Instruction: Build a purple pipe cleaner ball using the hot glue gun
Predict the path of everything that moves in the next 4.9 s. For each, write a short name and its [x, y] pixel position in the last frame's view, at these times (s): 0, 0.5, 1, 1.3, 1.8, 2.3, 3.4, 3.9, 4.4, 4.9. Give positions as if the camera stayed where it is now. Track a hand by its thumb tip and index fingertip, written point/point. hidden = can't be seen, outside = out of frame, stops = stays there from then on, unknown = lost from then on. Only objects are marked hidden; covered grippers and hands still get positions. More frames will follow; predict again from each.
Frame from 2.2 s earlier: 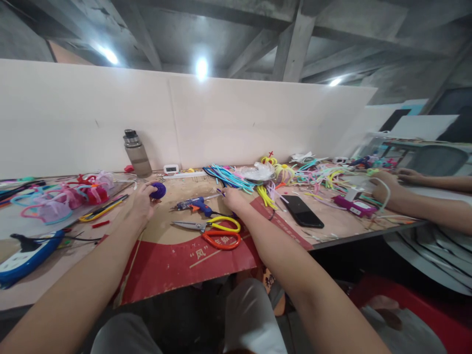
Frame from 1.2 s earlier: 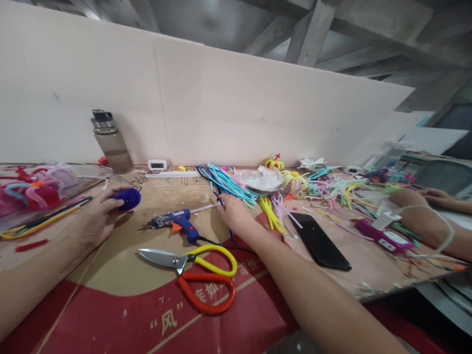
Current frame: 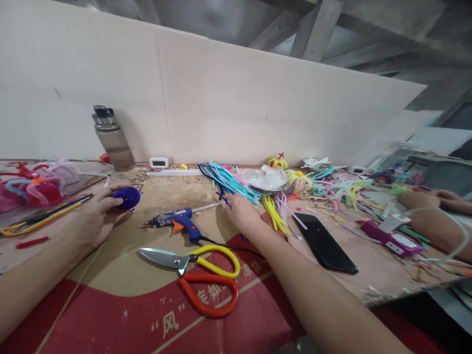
purple pipe cleaner ball: [127, 198] [127, 198] [126, 198] [126, 199] [126, 199] [126, 199] [127, 201] [131, 214] [140, 218] [144, 221]
long purple pipe cleaner: [231, 210] [230, 210] [229, 211] [229, 210] [229, 211] [228, 210] [225, 213] [218, 220] stops
left hand: [126, 200]/[128, 187] [126, 201]/[127, 187] [125, 201]/[127, 187] [127, 202]/[128, 188] [127, 202]/[128, 188] [128, 201]/[130, 187] [125, 206]/[133, 189] [136, 221]/[149, 200] [147, 224]/[160, 207] [146, 236]/[169, 207]
right hand: [228, 203]/[224, 199] [227, 205]/[224, 203] [227, 206]/[223, 204] [228, 206]/[223, 204] [226, 208]/[224, 206] [226, 207]/[223, 204] [221, 202]/[217, 198] [138, 211]/[135, 209] [149, 218]/[147, 217] [153, 220]/[151, 222]

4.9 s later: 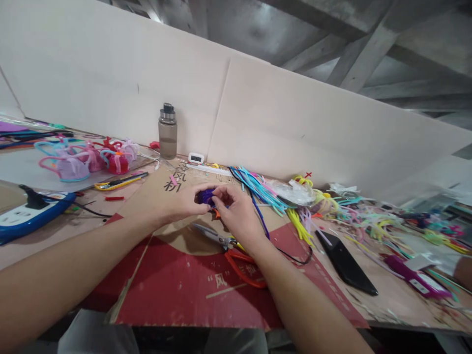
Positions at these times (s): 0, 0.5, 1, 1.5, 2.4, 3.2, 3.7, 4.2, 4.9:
purple pipe cleaner ball: [207, 197] [208, 199] [209, 198] [206, 190] [205, 194] [206, 187] [206, 189] [209, 189] [202, 185]
left hand: [208, 209]/[225, 191] [214, 210]/[222, 195] [215, 210]/[220, 193] [216, 199]/[212, 184] [218, 205]/[212, 193] [215, 189]/[220, 183] [216, 198]/[216, 179] [218, 201]/[218, 175] [211, 198]/[208, 174]
right hand: [216, 198]/[214, 199] [219, 196]/[215, 195] [218, 195]/[218, 193] [219, 193]/[220, 185] [216, 195]/[215, 196] [219, 194]/[214, 183] [221, 197]/[213, 183] [219, 195]/[218, 183] [221, 191]/[219, 187]

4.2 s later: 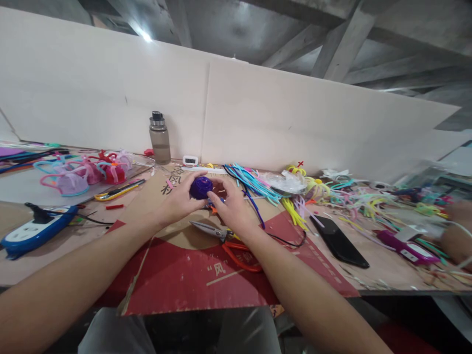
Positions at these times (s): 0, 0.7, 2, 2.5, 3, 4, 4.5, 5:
purple pipe cleaner ball: [201, 188] [195, 185] [170, 167] [173, 182] [175, 196] stops
small pink pipe cleaner piece: [169, 184] [169, 184] [169, 184] hidden hidden hidden hidden [207, 186]
left hand: [210, 198]/[209, 175] [204, 196]/[200, 174] [182, 175]/[172, 161] unknown
right hand: [211, 193]/[208, 181] [213, 189]/[211, 185] [233, 176]/[229, 176] [233, 178]/[229, 177] [230, 181]/[225, 182] [224, 185]/[219, 185] [215, 189]/[210, 180] [215, 190]/[211, 193]

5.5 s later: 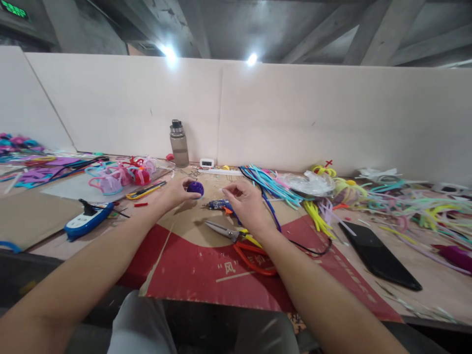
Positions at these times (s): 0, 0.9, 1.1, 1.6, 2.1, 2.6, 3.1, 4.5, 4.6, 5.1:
purple pipe cleaner ball: [195, 189] [209, 195] [209, 195] [210, 196] [210, 196] [209, 196] [208, 197] [190, 187] stops
small pink pipe cleaner piece: [221, 190] [215, 195] [215, 197] [214, 194] [216, 196] [215, 194] [215, 199] [198, 235] stops
left hand: [201, 196]/[198, 185] [217, 201]/[216, 190] [217, 201]/[217, 191] [217, 203]/[215, 189] [220, 204]/[216, 191] [217, 201]/[216, 190] [216, 203]/[217, 193] [198, 194]/[194, 185] stops
right hand: [224, 191]/[224, 195] [216, 196]/[220, 199] [216, 197]/[220, 198] [221, 191]/[223, 191] [220, 195]/[221, 195] [220, 196]/[220, 196] [218, 200]/[216, 202] [197, 234]/[198, 235] [197, 235]/[197, 236] [219, 203]/[218, 205]

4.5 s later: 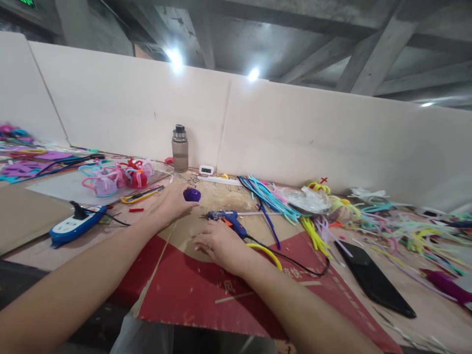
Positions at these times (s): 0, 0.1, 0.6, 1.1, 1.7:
purple pipe cleaner ball: [192, 195] [192, 195] [192, 193] [211, 205] [211, 211]
blue hot glue gun: [228, 218] [228, 218] [228, 218] [228, 220] [236, 205]
left hand: [198, 203]/[195, 192] [199, 203]/[196, 192] [200, 201]/[198, 190] [212, 210]/[217, 200] [218, 220]/[220, 203]
right hand: [197, 246]/[197, 248] [197, 247]/[196, 248] [222, 215]/[220, 216] [231, 229]/[235, 229] [233, 217]/[235, 214]

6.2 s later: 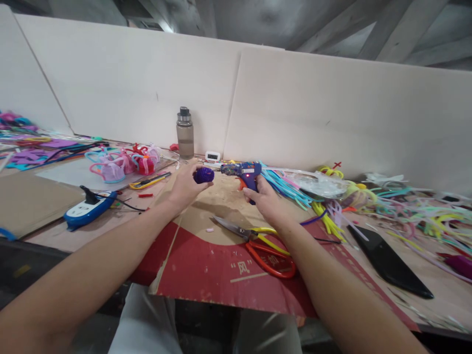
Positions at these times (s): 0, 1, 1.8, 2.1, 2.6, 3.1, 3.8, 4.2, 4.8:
purple pipe cleaner ball: [204, 175] [206, 176] [222, 190] [223, 194] [224, 192] [221, 187] stops
blue hot glue gun: [247, 172] [245, 198] [245, 198] [245, 198] [245, 198] [245, 198] hidden hidden hidden
small pink pipe cleaner piece: [209, 229] hidden [228, 192] [229, 193] [231, 195] [226, 187] stops
left hand: [212, 182]/[206, 170] [215, 184]/[210, 170] [230, 202]/[231, 186] [228, 202]/[233, 191] [231, 203]/[232, 189] [232, 197]/[228, 182] stops
right hand: [243, 188]/[244, 178] [209, 229]/[211, 231] [235, 191]/[234, 195] [234, 196]/[237, 194] [238, 196]/[236, 192] [236, 194]/[227, 191] stops

